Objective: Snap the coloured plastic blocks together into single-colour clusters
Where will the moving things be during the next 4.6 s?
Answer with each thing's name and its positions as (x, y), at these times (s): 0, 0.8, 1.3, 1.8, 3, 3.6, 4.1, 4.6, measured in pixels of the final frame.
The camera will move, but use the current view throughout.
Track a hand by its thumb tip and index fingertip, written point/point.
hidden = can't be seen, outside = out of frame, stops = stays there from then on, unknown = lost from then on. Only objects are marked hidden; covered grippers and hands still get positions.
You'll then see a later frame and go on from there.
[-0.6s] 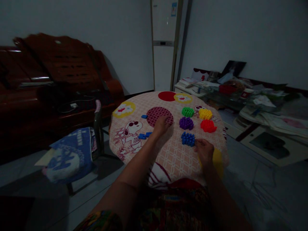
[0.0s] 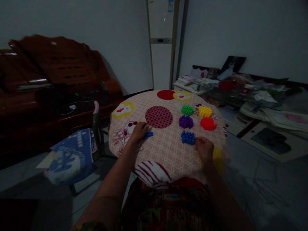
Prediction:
blue plastic block: (149, 134) (173, 132) (178, 132) (177, 132) (181, 136) hidden hidden hidden
blue plastic block: (144, 137) hidden hidden (173, 139) (174, 136) (179, 137) (184, 138) hidden
left hand: (148, 125)/(150, 126) (173, 135)/(173, 132) (179, 134)/(179, 130) (178, 129)/(177, 126) (178, 141)/(178, 138) (190, 145)/(190, 143) (189, 141)/(186, 136) (166, 132)/(167, 128)

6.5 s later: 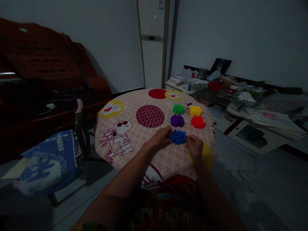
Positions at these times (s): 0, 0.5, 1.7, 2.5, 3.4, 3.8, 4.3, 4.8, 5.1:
blue block cluster: (178, 137) (178, 137) (163, 119) (141, 116) hidden hidden hidden hidden hidden
purple block cluster: (177, 121) (177, 121) (167, 114) (152, 107) hidden hidden hidden hidden hidden
red block cluster: (198, 122) (198, 122) (174, 120) (153, 117) hidden hidden hidden hidden hidden
yellow block cluster: (195, 110) (195, 110) (195, 110) (193, 111) (160, 118) hidden hidden hidden hidden
green block cluster: (179, 109) (179, 109) (179, 109) (179, 109) (155, 123) hidden hidden hidden hidden
left hand: (170, 142)/(171, 136) (171, 143)/(172, 135) (164, 126)/(167, 122) (178, 132)/(181, 129) (153, 103)/(153, 101) (166, 130)/(170, 121) (145, 109)/(140, 99) (157, 106)/(157, 105) (148, 108)/(145, 112)
right hand: (188, 139)/(185, 139) (187, 139)/(185, 138) (173, 113)/(174, 111) (194, 108)/(196, 107) (157, 102)/(156, 100) (168, 102)/(167, 102) (161, 108)/(161, 104) (157, 107)/(156, 109) (163, 104)/(161, 108)

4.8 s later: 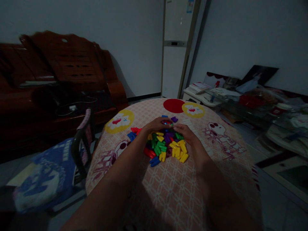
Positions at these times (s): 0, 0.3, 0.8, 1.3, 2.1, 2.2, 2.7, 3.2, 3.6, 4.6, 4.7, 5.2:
green plastic block: hidden hidden (178, 136) (178, 136) (190, 125) (193, 125) stops
green plastic block: hidden hidden hidden (178, 134) (178, 134) (178, 134) (178, 134) (180, 132) (203, 124) (196, 124) stops
left hand: (173, 127)/(173, 124) (160, 130)/(157, 133) (153, 131)/(151, 127) (155, 121)/(158, 117) (151, 127)/(152, 124) stops
right hand: (173, 129)/(171, 130) (181, 128)/(178, 131) (175, 131)/(176, 134) (185, 129)/(184, 131) (191, 127)/(190, 126) (194, 126)/(194, 125) (196, 125)/(197, 121) (180, 136)/(182, 137) (204, 124)/(204, 124) (199, 125)/(197, 124) (200, 124)/(197, 124) (175, 144)/(179, 144)

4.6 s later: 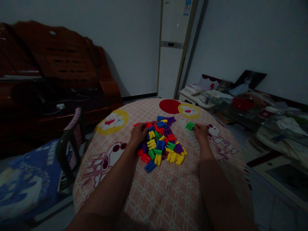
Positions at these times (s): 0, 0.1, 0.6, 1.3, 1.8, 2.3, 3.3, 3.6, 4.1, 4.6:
green plastic block: (171, 146) (171, 146) (171, 144) (196, 127) (194, 128) hidden hidden hidden hidden hidden
left hand: (146, 129)/(147, 125) (146, 129)/(147, 125) (146, 129)/(147, 125) (146, 129)/(147, 125) (147, 129)/(147, 125) (159, 132)/(158, 132) (158, 128)/(159, 127) (154, 127)/(156, 126) (156, 135)/(156, 132) (158, 129)/(157, 127)
right hand: (194, 126)/(192, 126) (195, 126)/(193, 125) (171, 145)/(175, 145) (196, 127)/(196, 127) (196, 130)/(194, 129) (188, 126)/(186, 124) (189, 126)/(189, 127) (192, 128)/(190, 128) (189, 124)/(189, 124) (170, 128)/(170, 127)

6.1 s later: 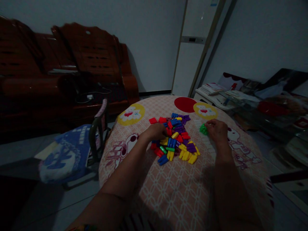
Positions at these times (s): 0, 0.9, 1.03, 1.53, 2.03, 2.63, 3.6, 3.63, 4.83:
green plastic block: hidden (174, 129) (177, 128) (206, 127) hidden hidden hidden hidden hidden
green plastic block: hidden hidden hidden hidden hidden hidden (201, 122) (204, 123) (203, 129)
left hand: (163, 138)/(165, 139) (174, 127)/(173, 126) (177, 127)/(175, 125) (170, 131)/(170, 130) (165, 136)/(168, 138) (174, 143)/(175, 138) (176, 129)/(174, 126) (176, 129)/(174, 126) (167, 127)/(171, 125)
right hand: (206, 124)/(205, 125) (187, 129)/(187, 131) (180, 132)/(180, 133) (209, 126)/(209, 126) unknown

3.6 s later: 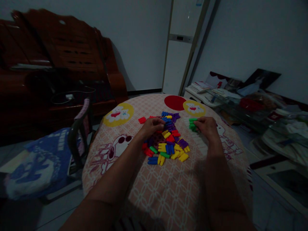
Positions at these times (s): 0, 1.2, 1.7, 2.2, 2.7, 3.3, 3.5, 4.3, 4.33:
green plastic block: hidden hidden hidden hidden (174, 125) (191, 119) (205, 120) (199, 130) (200, 130)
left hand: (166, 127)/(164, 125) (158, 126)/(161, 124) (163, 129)/(167, 122) (165, 130)/(167, 124) (172, 126)/(171, 123) (169, 125)/(169, 123) (168, 125)/(168, 124) (162, 125)/(162, 124) (162, 125)/(162, 125)
right hand: (193, 123)/(194, 125) (192, 122)/(192, 124) (190, 122)/(190, 124) (191, 120)/(192, 123) (175, 127)/(174, 122) (187, 124)/(188, 117) (200, 122)/(204, 118) (197, 133)/(203, 130) (198, 133)/(203, 130)

